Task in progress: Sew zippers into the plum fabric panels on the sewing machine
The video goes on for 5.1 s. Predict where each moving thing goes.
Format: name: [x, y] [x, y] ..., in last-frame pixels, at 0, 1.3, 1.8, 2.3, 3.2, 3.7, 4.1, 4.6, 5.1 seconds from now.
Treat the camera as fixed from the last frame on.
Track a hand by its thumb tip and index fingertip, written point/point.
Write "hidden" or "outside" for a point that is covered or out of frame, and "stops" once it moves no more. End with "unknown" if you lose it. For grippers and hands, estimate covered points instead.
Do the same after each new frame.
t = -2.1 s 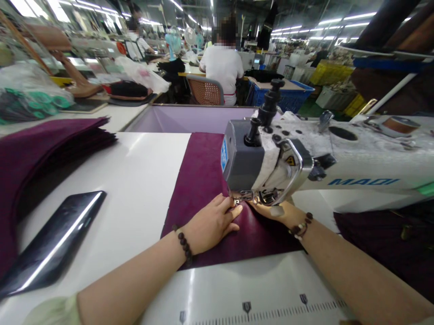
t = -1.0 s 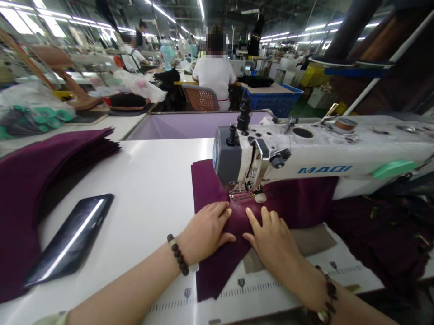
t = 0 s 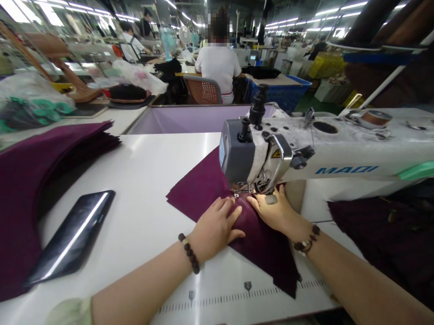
plum fabric panel with zipper and lining: [241, 209] [276, 204] [275, 205] [280, 203] [284, 204] [282, 199] [287, 212] [292, 203] [281, 208]
left hand: [246, 236]/[242, 208] [225, 216]/[235, 210] [233, 208]/[236, 212] [223, 217]/[240, 210] [235, 209]/[245, 208] [237, 201]/[244, 202] [245, 207]/[246, 216] [256, 242]/[242, 215] [246, 231]/[239, 201]

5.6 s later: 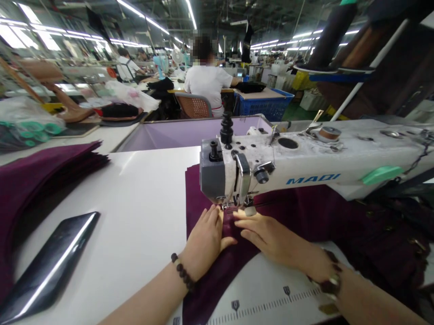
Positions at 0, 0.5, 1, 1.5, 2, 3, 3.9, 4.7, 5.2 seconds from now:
plum fabric panel with zipper and lining: [264, 213] [267, 222] [258, 223] [263, 218] [262, 216] [262, 217] [261, 219] [246, 272] [244, 271]
left hand: [233, 243]/[225, 213] [233, 241]/[223, 213] [235, 242]/[223, 211] [235, 241]/[225, 211] [235, 240]/[225, 211] [235, 236]/[226, 210] [234, 233]/[224, 207] [227, 241]/[227, 224] [230, 243]/[230, 222]
right hand: [248, 233]/[238, 233] [284, 113]/[290, 114] [271, 242]/[256, 237] [237, 228]/[231, 209] [236, 227]/[229, 210] [236, 224]/[230, 209] [234, 222]/[229, 208] [243, 237]/[231, 221] [242, 238]/[230, 221]

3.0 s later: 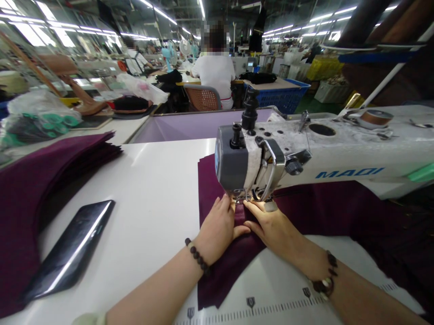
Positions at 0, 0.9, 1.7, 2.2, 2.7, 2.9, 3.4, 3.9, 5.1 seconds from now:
plum fabric panel with zipper and lining: [278, 213] [278, 215] [262, 269] [259, 267] [257, 269] [260, 274] [273, 291] [294, 272] [281, 297]
left hand: [249, 231]/[238, 204] [248, 228]/[237, 201] [241, 236]/[240, 218] [243, 238]/[243, 217] [239, 231]/[242, 222] [222, 263]/[240, 266] outside outside outside
right hand: [250, 219]/[243, 203] [247, 216]/[242, 202] [257, 233]/[244, 215] [257, 233]/[244, 216] [255, 228]/[236, 218] [262, 235]/[255, 250] [284, 251]/[273, 258] outside/[301, 306] outside

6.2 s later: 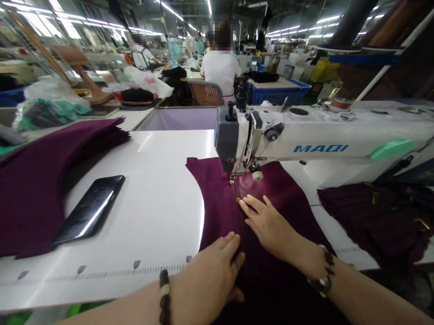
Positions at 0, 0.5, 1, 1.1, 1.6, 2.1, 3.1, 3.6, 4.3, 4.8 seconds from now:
plum fabric panel with zipper and lining: [252, 235] [248, 227] [246, 221] [246, 220] [245, 220] [241, 209] [237, 185] [235, 185] [238, 192] [252, 208]
left hand: [248, 300]/[244, 254] [244, 291]/[245, 249] [238, 252]/[241, 226] [237, 246]/[240, 222] [233, 241]/[241, 224] [235, 229]/[239, 214] [231, 196]/[235, 189] [230, 192]/[233, 191] [227, 192]/[233, 189] [236, 205]/[230, 191]
right hand: [250, 219]/[239, 203] [246, 212]/[237, 197] [239, 196]/[235, 183] [238, 194]/[234, 181] [249, 222]/[239, 202] [247, 209]/[239, 193] [243, 183]/[240, 188] [242, 180]/[235, 185] [242, 184]/[240, 183] [239, 195]/[243, 193]

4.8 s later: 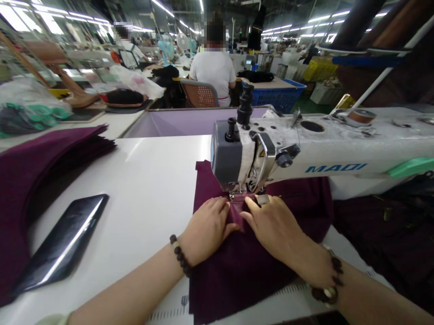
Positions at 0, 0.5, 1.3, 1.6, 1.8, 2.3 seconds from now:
left hand: [238, 226]/[231, 209] [244, 239]/[234, 204] [240, 242]/[233, 206] [238, 239]/[232, 203] [238, 236]/[233, 203] [239, 231]/[231, 204]
right hand: [242, 216]/[245, 211] [243, 217]/[237, 199] [242, 219]/[236, 198] [241, 218]/[236, 197] [240, 217]/[236, 198] [240, 215]/[235, 203]

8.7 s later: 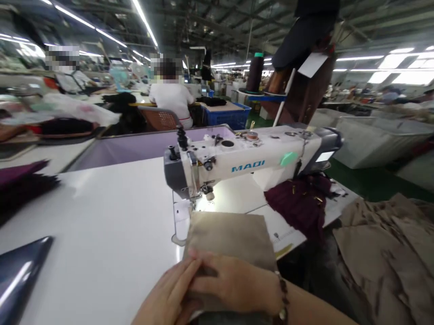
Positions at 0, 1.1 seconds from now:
taupe lining fabric piece: [229, 253] [227, 244]
left hand: [193, 289]/[200, 259] [195, 284]/[198, 268]
right hand: [205, 295]/[186, 282] [239, 277]/[242, 269]

